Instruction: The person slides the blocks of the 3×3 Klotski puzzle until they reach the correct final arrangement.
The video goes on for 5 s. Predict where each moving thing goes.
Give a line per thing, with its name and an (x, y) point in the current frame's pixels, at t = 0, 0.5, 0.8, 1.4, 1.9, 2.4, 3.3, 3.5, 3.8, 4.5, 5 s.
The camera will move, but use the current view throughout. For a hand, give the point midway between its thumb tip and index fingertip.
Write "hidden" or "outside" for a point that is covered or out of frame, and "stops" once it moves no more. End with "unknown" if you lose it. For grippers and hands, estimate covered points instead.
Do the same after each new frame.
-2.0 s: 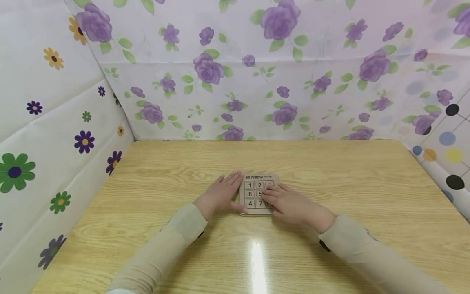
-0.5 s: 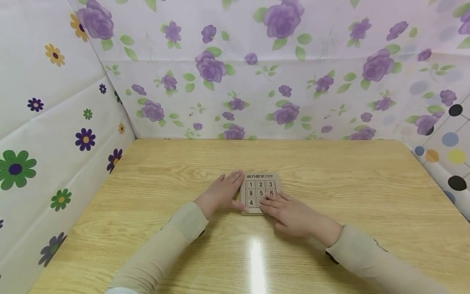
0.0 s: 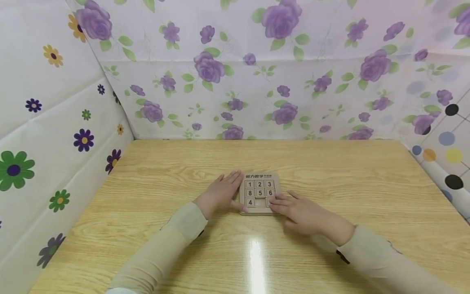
number 4 puzzle tile: (250, 203) (250, 203) (250, 202) (261, 202) stops
number 5 puzzle tile: (260, 193) (260, 193) (260, 193) (260, 193) hidden hidden (255, 193) (251, 193) stops
number 6 puzzle tile: (270, 193) (270, 193) (270, 193) (270, 193) hidden hidden hidden hidden hidden (270, 193) (261, 193)
number 8 puzzle tile: (250, 193) (250, 193) (250, 193) (250, 193) (250, 193) (250, 200) stops
right hand: (273, 210) (270, 206) (257, 209) (264, 209) (258, 200) (256, 207) (259, 203) (255, 203) (256, 203) (274, 201) (264, 201)

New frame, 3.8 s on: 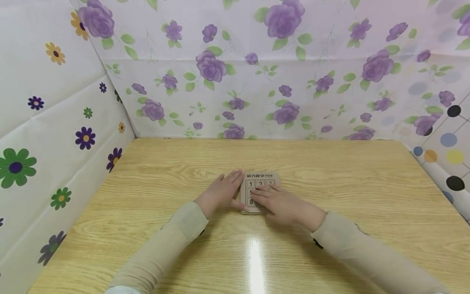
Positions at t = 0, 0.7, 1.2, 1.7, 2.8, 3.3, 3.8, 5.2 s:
right hand: (257, 202) (275, 200) (265, 200) (275, 207) (267, 205) (270, 208) (268, 207) (257, 200)

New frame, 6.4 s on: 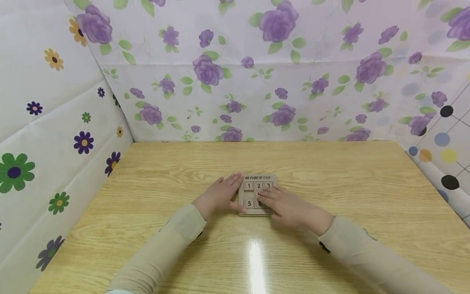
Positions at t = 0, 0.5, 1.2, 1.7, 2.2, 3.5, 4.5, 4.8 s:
number 6 puzzle tile: (259, 194) (251, 194) stops

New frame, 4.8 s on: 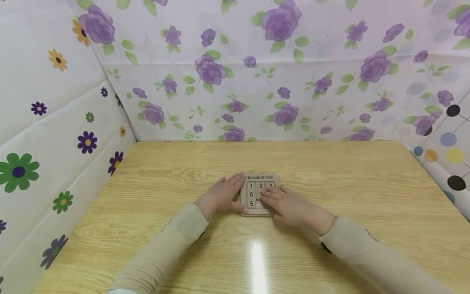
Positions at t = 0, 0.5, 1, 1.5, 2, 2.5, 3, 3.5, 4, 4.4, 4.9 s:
number 4 puzzle tile: (272, 199) (272, 199) (269, 194) (261, 194) stops
number 5 puzzle tile: (251, 204) (251, 204) (251, 204) (251, 204) (251, 204) (251, 204) (251, 204) (251, 204) (252, 204) (254, 203) (261, 204)
number 7 puzzle tile: (261, 194) (262, 203) (262, 203) (262, 203) (262, 203) (262, 203) (263, 203) (271, 203) hidden hidden hidden
number 8 puzzle tile: hidden hidden (271, 204) (272, 203) (272, 203) (271, 194) stops
right hand: (264, 202) (266, 213) (271, 204) (264, 204) (272, 210) (271, 202) (264, 210) (272, 211) (259, 209) (261, 210) (268, 209)

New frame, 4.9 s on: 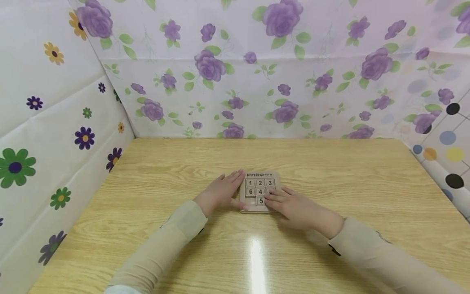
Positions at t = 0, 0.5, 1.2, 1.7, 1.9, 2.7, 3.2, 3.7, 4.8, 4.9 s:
number 4 puzzle tile: (261, 192) (261, 192) (261, 192) (256, 192) (251, 192) stops
number 8 puzzle tile: (271, 192) hidden hidden hidden hidden (270, 192) (261, 192) stops
right hand: (268, 206) (255, 201) (257, 208) (258, 203) (253, 204) (272, 201) (263, 201) (270, 206) (265, 206) (263, 208)

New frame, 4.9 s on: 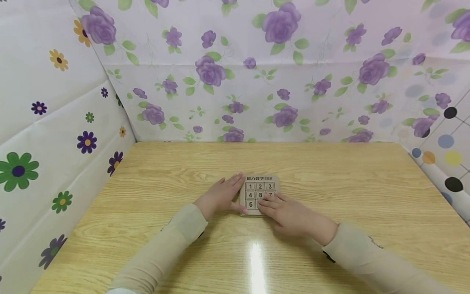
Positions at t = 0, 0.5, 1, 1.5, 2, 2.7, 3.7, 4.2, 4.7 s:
number 5 puzzle tile: (261, 204) (271, 204) (271, 204) (271, 204) (271, 205) hidden (271, 197) stops
number 7 puzzle tile: (270, 194) (270, 194) (270, 194) (270, 194) (270, 194) (260, 195) stops
number 8 puzzle tile: (261, 195) (261, 195) (260, 195) (260, 203) (261, 204) (261, 204) (261, 204) (261, 204) (267, 204)
right hand: (263, 211) (272, 212) (265, 204) (264, 213) (271, 208) (264, 205) (272, 205) (264, 209) (267, 211)

